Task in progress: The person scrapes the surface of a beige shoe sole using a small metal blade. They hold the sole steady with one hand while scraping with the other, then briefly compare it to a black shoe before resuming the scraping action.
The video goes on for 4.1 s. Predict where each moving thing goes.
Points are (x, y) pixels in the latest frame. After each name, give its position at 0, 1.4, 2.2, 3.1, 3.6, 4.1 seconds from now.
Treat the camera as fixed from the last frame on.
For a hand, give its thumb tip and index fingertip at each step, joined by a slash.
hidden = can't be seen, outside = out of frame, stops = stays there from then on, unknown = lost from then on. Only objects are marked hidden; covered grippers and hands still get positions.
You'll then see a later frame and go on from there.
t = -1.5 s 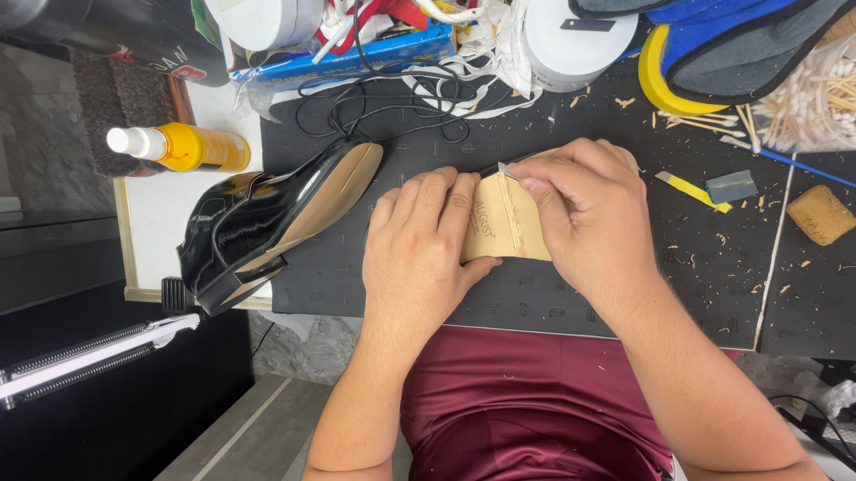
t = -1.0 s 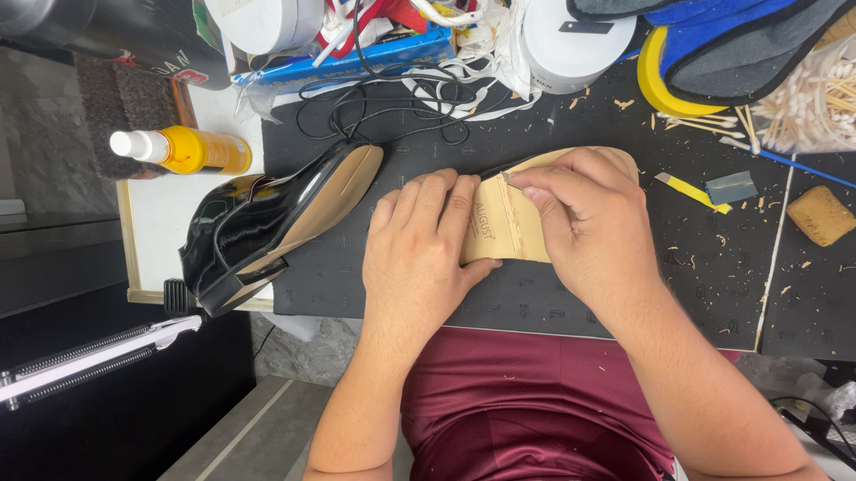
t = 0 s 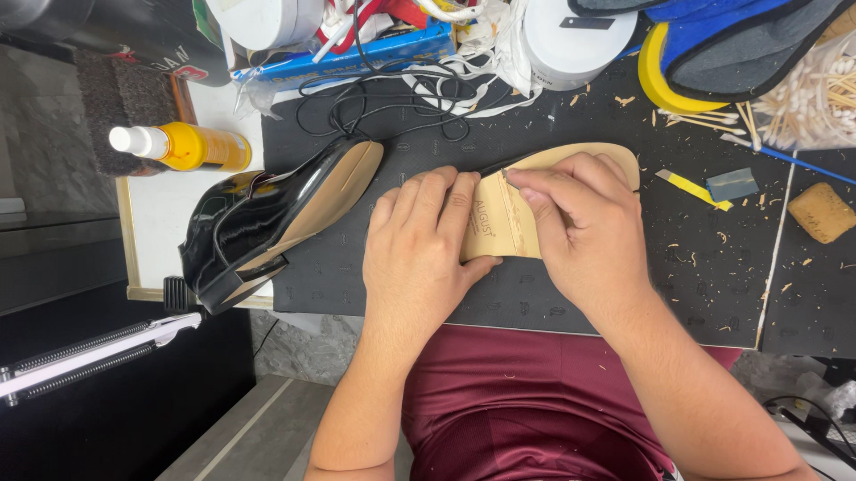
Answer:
small metal blade: (508, 175) (510, 171) (505, 174) (528, 215) (520, 191) (512, 169)
right hand: (528, 191)/(514, 176) (527, 182)/(518, 165) (525, 185)/(514, 170) (545, 220)/(536, 199) (539, 195)/(534, 182) (522, 180)/(521, 167)

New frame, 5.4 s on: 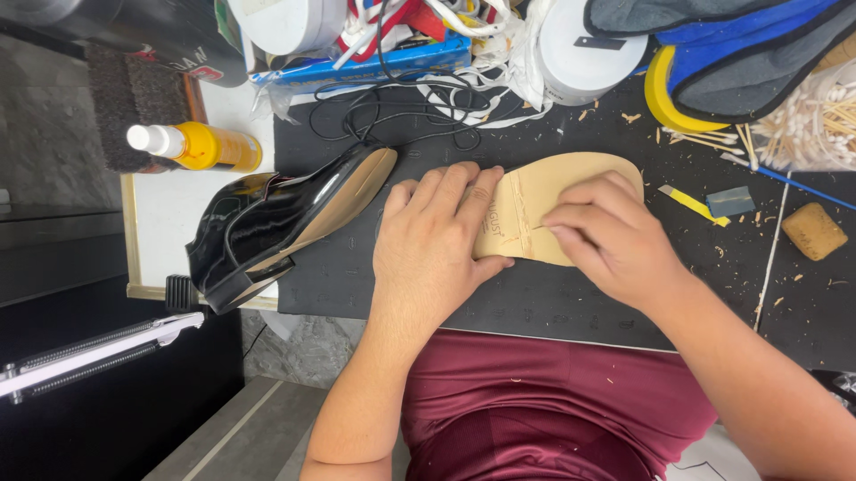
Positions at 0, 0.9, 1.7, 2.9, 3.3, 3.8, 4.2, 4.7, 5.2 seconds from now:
small metal blade: (539, 227) (529, 179) (534, 167) (533, 166) (531, 174) (538, 165) (532, 174) (532, 166) (531, 178)
black shoe with beige sole: (516, 214) (525, 214) (529, 201) stops
left hand: (503, 266)/(497, 164) (512, 263)/(493, 204) (516, 251)/(500, 194) (517, 253)/(499, 201) stops
right hand: (555, 231)/(553, 217) (548, 189)/(540, 172) (549, 182)/(546, 164) (548, 179)/(541, 162) (549, 188)/(542, 171) (553, 175)/(548, 163) (549, 183)/(543, 169) (548, 177)/(540, 163) (550, 188)/(541, 174)

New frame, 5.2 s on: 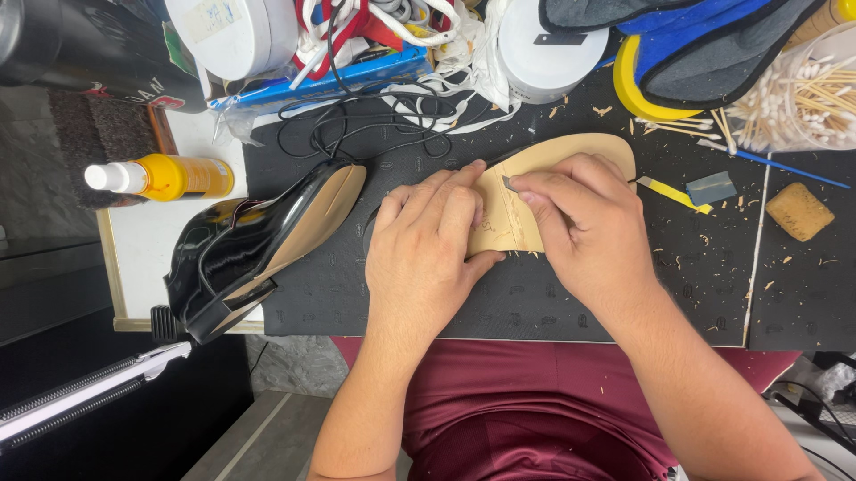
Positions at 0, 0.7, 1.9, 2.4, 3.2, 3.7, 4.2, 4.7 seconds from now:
small metal blade: (508, 183) (503, 172) (503, 173) (509, 183) (513, 204) (515, 174) (506, 176) (511, 189)
right hand: (528, 191)/(518, 178) (524, 180)/(513, 168) (525, 184)/(514, 170) (529, 193)/(518, 182) (535, 212)/(522, 201) (530, 186)/(526, 169) (525, 187)/(517, 176) (527, 196)/(518, 183)

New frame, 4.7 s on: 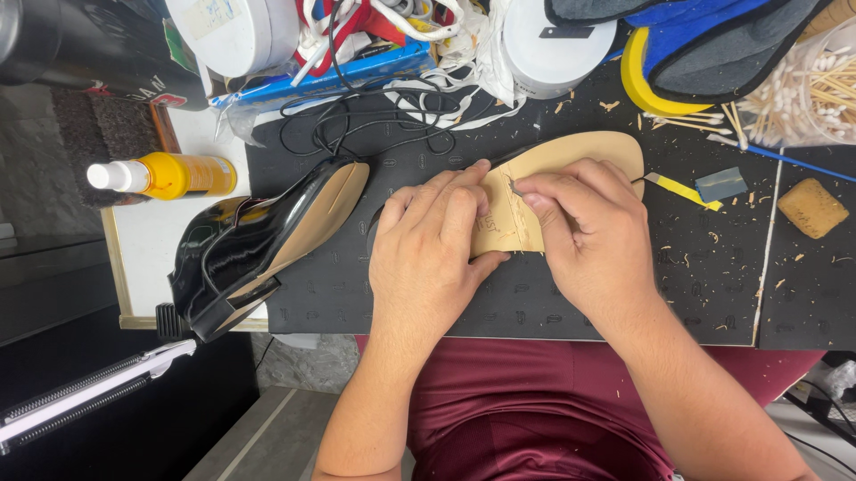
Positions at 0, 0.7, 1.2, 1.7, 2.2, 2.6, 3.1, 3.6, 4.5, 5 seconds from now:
small metal blade: (515, 187) (515, 198) (519, 186) (524, 181) (597, 148) (591, 149) (565, 158) (512, 166) (507, 173) (509, 190)
left hand: (506, 258)/(480, 207) (506, 259)/(485, 189) (509, 260)/(493, 151) (491, 215)/(507, 163) (493, 190)/(516, 169) (506, 175)/(521, 147) (463, 144)/(464, 122) (506, 254)/(471, 150) stops
right hand: (531, 194)/(522, 181) (533, 206)/(524, 194) (534, 194)/(528, 182) (549, 190)/(543, 178) (613, 159)/(614, 146) (610, 160)/(608, 147) (581, 171)/(580, 158) (528, 175)/(523, 160) (531, 185)/(517, 174) (534, 203)/(518, 191)

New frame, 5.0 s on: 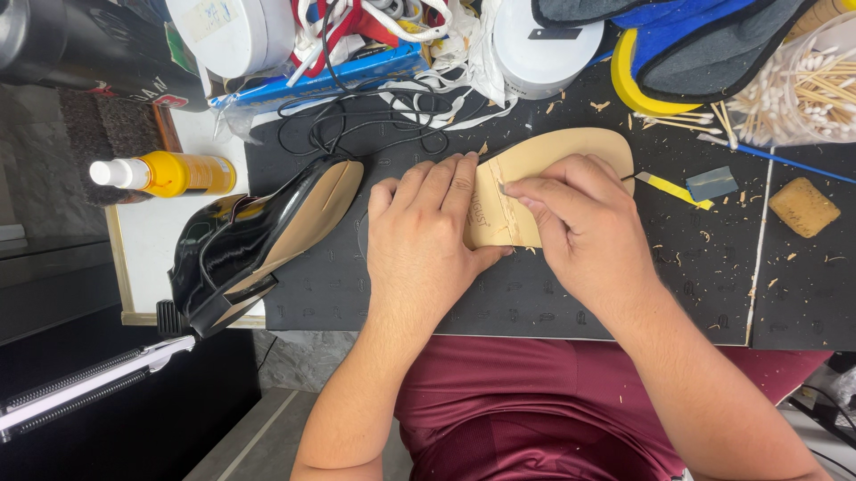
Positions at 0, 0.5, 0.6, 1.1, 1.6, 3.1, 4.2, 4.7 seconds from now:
small metal blade: (504, 190) (502, 177) (503, 180) (507, 199) (505, 193) (510, 222) (513, 215) (516, 207)
right hand: (528, 202)/(513, 191) (525, 189)/(512, 175) (526, 192)/(513, 178) (532, 213)/(515, 199) (524, 204)/(514, 191) (534, 237)/(519, 221) (537, 234)/(520, 213) (535, 217)/(526, 204)

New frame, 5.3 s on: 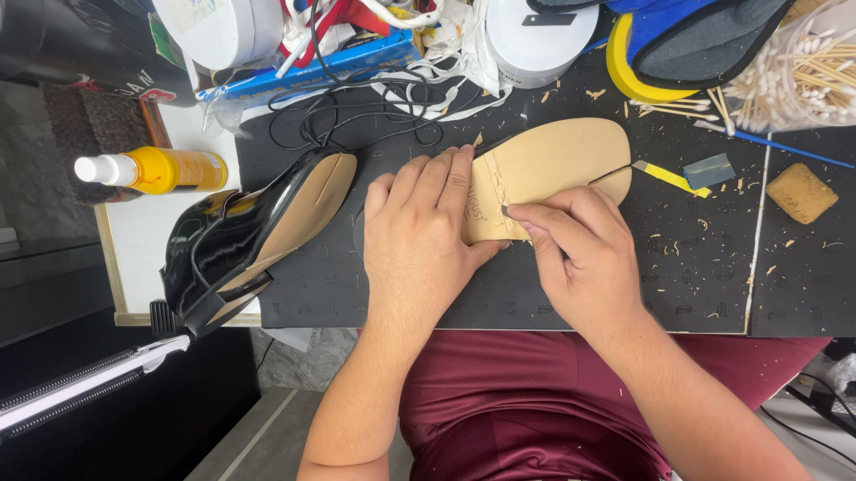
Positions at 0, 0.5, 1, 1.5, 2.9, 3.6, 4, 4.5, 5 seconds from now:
small metal blade: (507, 211) (505, 206) (509, 200) (506, 208) (511, 213) (493, 173) (497, 176) stops
right hand: (528, 223)/(516, 208) (527, 221)/(513, 205) (524, 211)/(514, 196) (526, 226)/(513, 208) (529, 223)/(519, 208) (515, 181)/(504, 164) (514, 187)/(508, 169) (516, 186)/(513, 169) (523, 194)/(512, 178)

